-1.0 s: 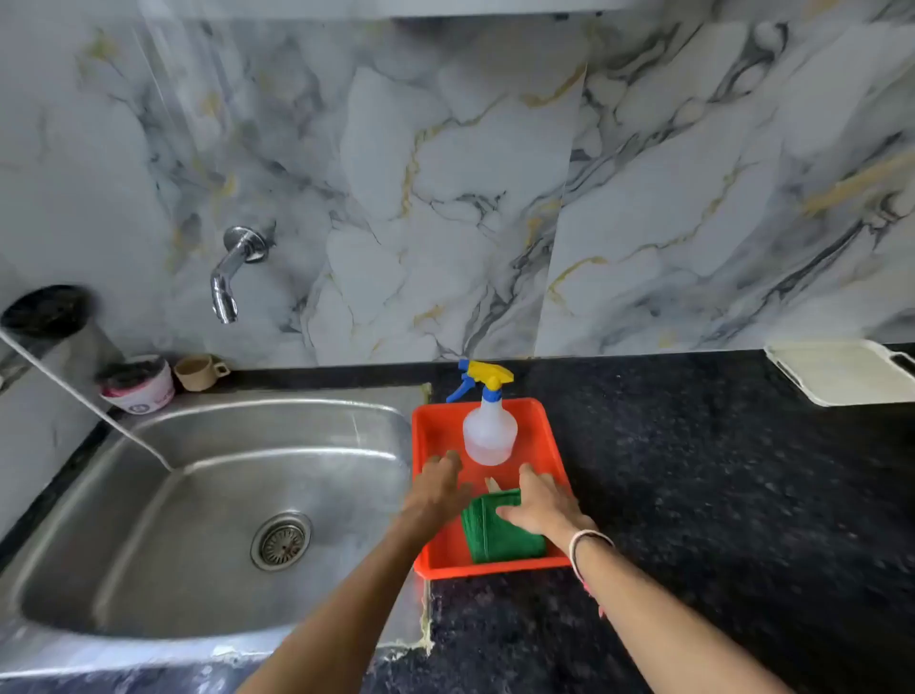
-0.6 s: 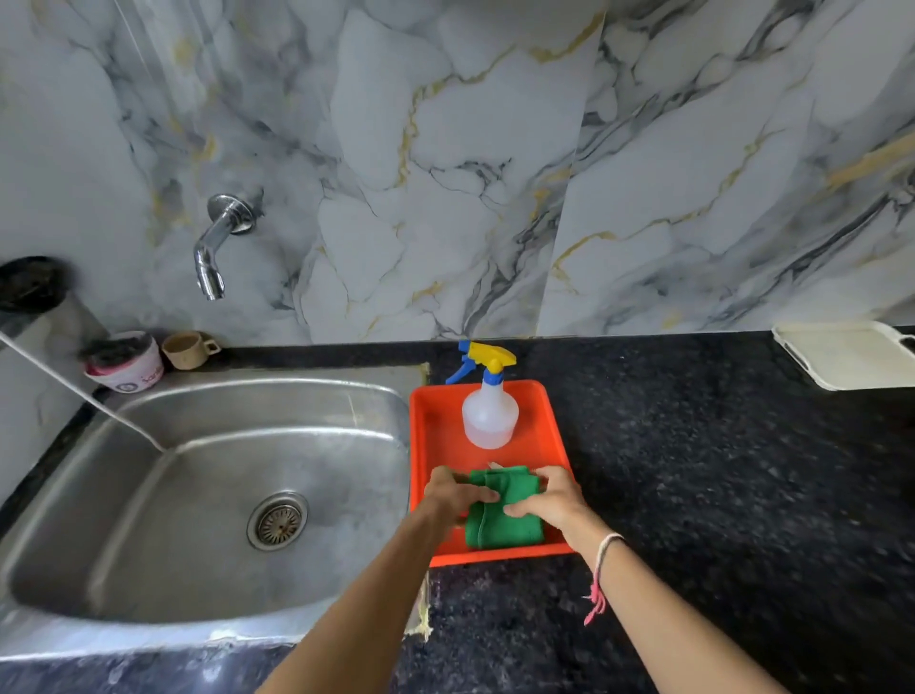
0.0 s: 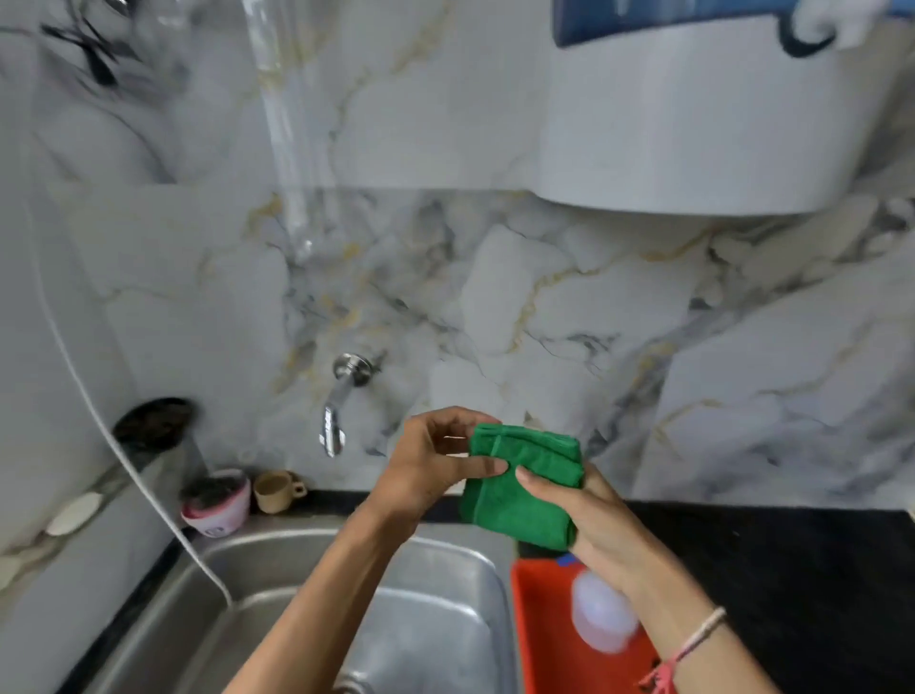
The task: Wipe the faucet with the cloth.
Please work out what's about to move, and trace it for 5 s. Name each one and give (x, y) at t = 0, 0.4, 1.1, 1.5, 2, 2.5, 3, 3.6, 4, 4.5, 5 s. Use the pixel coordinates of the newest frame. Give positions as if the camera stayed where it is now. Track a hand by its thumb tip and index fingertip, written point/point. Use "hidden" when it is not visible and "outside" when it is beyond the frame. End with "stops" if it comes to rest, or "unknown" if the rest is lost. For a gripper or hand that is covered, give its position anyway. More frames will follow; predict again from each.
green folded cloth: (523, 484) (415, 414) (363, 394) (316, 381) (384, 382) (315, 375) (326, 456) (328, 403) (336, 453) (323, 398) (379, 559)
left hand: (501, 471)/(495, 435) (296, 306)/(289, 287) (307, 286)/(298, 246) (307, 287)/(297, 247) (306, 287)/(298, 246) (305, 285)/(295, 245) (305, 285)/(293, 248) (306, 286)/(295, 251) (305, 286)/(293, 248) (306, 287)/(296, 248) (342, 444)/(339, 443)
right hand: (513, 471)/(502, 448) (409, 405)/(418, 394) (370, 407)/(350, 376) (316, 389)/(311, 387) (383, 380)/(399, 362) (272, 387)/(329, 364) (324, 467)/(307, 434) (366, 353)/(313, 380) (330, 419)/(338, 431) (298, 421)/(321, 374) (383, 571)/(365, 525)

